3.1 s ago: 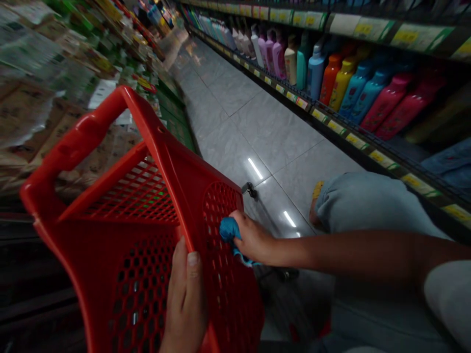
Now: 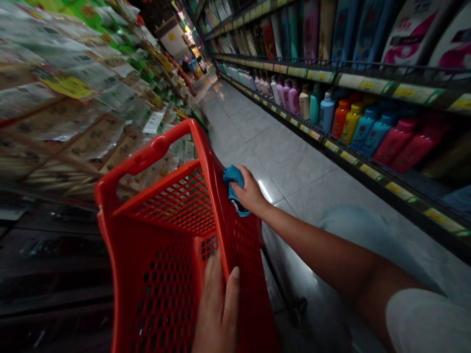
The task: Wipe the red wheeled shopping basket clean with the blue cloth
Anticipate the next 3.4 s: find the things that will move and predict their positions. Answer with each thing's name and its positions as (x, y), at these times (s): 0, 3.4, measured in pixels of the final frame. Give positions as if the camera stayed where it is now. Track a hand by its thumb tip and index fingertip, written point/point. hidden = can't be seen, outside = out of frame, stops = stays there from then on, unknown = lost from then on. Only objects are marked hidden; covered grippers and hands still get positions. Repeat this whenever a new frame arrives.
red wheeled shopping basket: (188, 245) (187, 293)
blue cloth: (234, 182) (274, 141)
right hand: (236, 183)/(236, 169) (267, 139)/(276, 143)

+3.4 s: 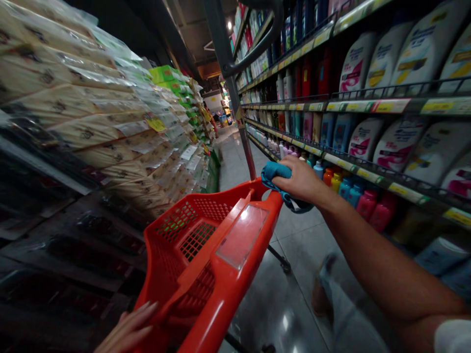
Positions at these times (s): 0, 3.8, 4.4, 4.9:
red wheeled shopping basket: (210, 255) (225, 256) (213, 251) (210, 257)
blue cloth: (277, 178) (251, 268) (239, 307) (249, 280)
right hand: (273, 176)/(278, 179) (256, 274)/(248, 252) (249, 313)/(242, 288) (243, 274)/(243, 264)

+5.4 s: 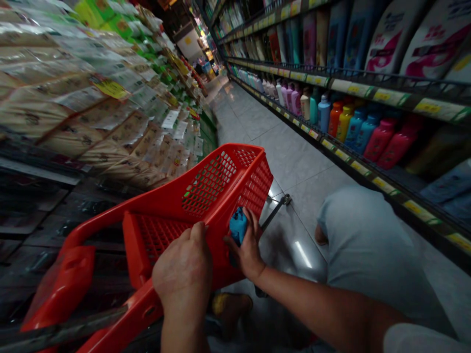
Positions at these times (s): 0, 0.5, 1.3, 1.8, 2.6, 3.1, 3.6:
blue cloth: (238, 226) (260, 199) (253, 206) (250, 206) (259, 207) (267, 200) (279, 195)
left hand: (199, 230)/(201, 231) (199, 231)/(200, 230) (190, 238)/(197, 227) (193, 239)/(200, 225) (192, 235)/(199, 225) (193, 237)/(199, 225) (193, 256)/(205, 232)
right hand: (232, 229)/(245, 207) (260, 199)/(263, 183) (250, 202)/(247, 189) (252, 203)/(253, 188) (258, 207)/(261, 195) (269, 191)/(273, 187) (281, 187)/(285, 182)

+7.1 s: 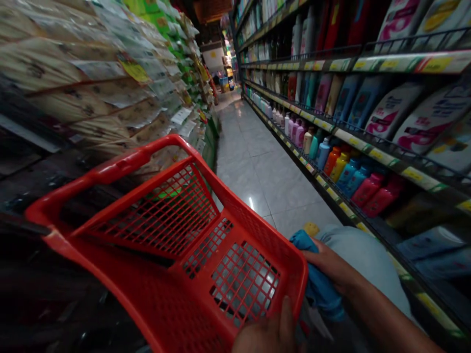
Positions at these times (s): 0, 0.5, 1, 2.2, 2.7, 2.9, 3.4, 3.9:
red wheeled shopping basket: hidden hidden (181, 262) (144, 251) (145, 254) (148, 254) (159, 251) (153, 255)
blue cloth: (313, 267) (280, 261) (267, 243) (132, 152) (101, 176) (146, 156) (132, 206) (131, 208)
right hand: (290, 247)/(288, 245) (264, 256)/(269, 253) (256, 252)/(246, 234) (131, 156)/(135, 149) (101, 172)/(100, 171) (149, 161)/(145, 154) (136, 207)/(129, 205) (139, 213)/(115, 205)

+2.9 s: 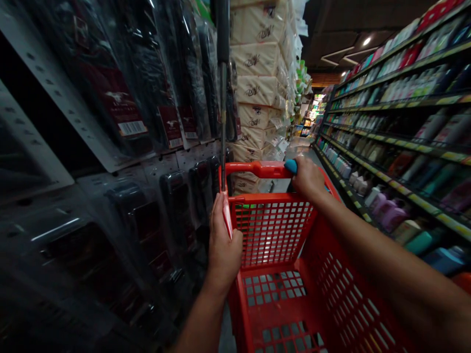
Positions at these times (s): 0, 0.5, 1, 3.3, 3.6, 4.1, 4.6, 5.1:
red wheeled shopping basket: (294, 270) (300, 273) (298, 275) (299, 256) (297, 268) (299, 276) (303, 288) (299, 286)
blue cloth: (291, 167) (269, 204) (270, 205) (263, 267) (289, 269) (302, 278) (306, 292) (300, 290)
left hand: (233, 230)/(223, 194) (238, 229)/(225, 194) (240, 233)/(230, 197) (255, 234)/(248, 197) (251, 232)/(245, 195) (251, 234)/(250, 201) (252, 238)/(250, 203) (254, 239)/(251, 203)
right hand: (293, 173)/(289, 165) (274, 208)/(264, 201) (273, 215)/(260, 196) (265, 268)/(261, 265) (282, 269)/(278, 266) (292, 278)/(288, 272) (295, 294)/(291, 285) (301, 298)/(295, 285)

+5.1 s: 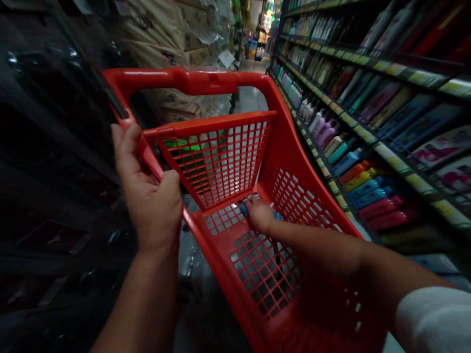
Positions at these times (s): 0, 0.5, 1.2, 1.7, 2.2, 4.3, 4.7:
red wheeled shopping basket: (239, 208) (257, 216) (258, 223) (279, 225) (291, 240) hidden (300, 223)
blue cloth: (254, 210) (267, 229) (279, 271) outside (341, 256) hidden (337, 166)
left hand: (182, 177)/(154, 126) (184, 176)/(157, 127) (179, 174)/(144, 129) (239, 254)/(183, 226) (291, 338)/(231, 279) (320, 305)/(314, 261) (365, 325)/(337, 265)
right hand: (255, 215)/(250, 208) (271, 243)/(263, 233) unknown

